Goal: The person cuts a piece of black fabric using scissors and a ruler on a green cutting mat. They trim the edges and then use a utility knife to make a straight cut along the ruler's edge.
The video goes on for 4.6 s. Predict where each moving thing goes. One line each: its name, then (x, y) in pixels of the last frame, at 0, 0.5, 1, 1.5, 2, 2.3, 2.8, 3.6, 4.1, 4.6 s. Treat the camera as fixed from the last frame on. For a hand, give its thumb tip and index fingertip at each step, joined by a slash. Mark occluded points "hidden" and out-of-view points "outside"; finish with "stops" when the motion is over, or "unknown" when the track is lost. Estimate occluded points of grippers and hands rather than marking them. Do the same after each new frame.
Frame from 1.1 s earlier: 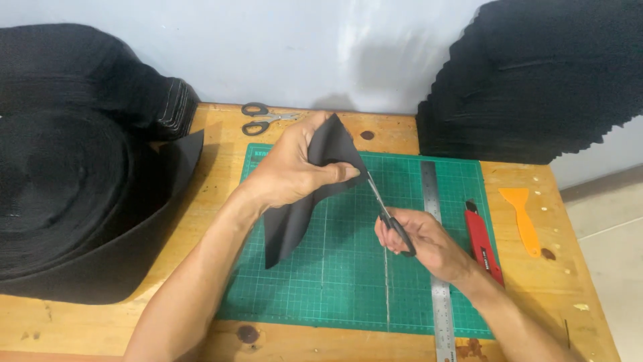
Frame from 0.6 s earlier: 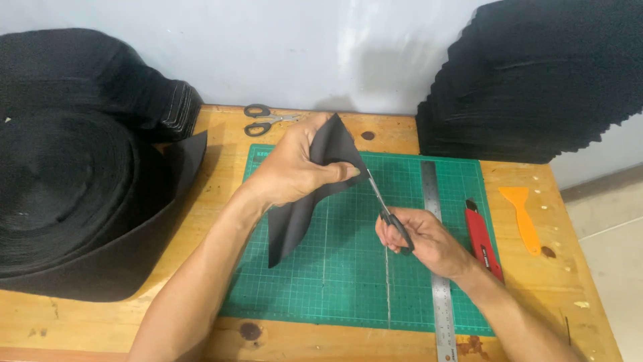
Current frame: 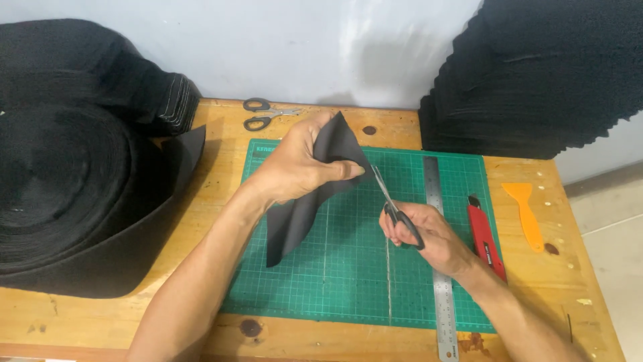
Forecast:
black fabric piece: (308, 194) (312, 200) (314, 205) (317, 206) (314, 209) (315, 210) (317, 214) (319, 217) (321, 220) (323, 223)
left hand: (365, 171)/(355, 146) (366, 179)/(358, 154) (372, 180)/(362, 154) (369, 177)/(365, 169) (361, 189)/(359, 181) (366, 191)/(363, 183) (363, 191)/(356, 193) (366, 194)/(359, 198) (365, 197)/(362, 200) (367, 202)/(365, 205)
right hand: (393, 225)/(391, 238) (385, 226)/(390, 240) (385, 227)/(391, 241) (397, 219)/(393, 235) (387, 234)/(391, 242) (385, 234)/(392, 246) (383, 238)/(389, 246) (381, 236)/(390, 246) (382, 239)/(382, 243) (381, 232)/(380, 239)

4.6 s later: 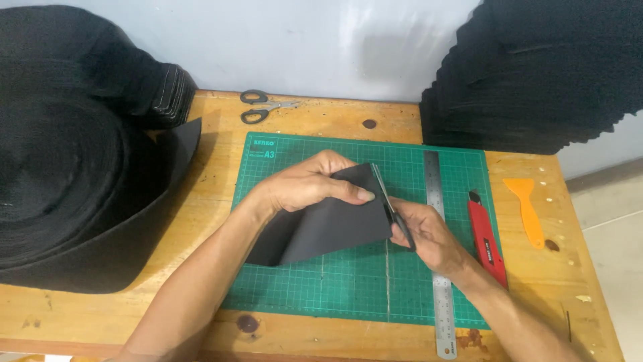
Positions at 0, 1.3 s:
black fabric piece: (320, 218) (290, 182)
black-handled scissors: (391, 209) (482, 165)
left hand: (365, 197)/(363, 200) (295, 125)/(300, 116)
right hand: (379, 227)/(378, 235) (468, 182)/(499, 179)

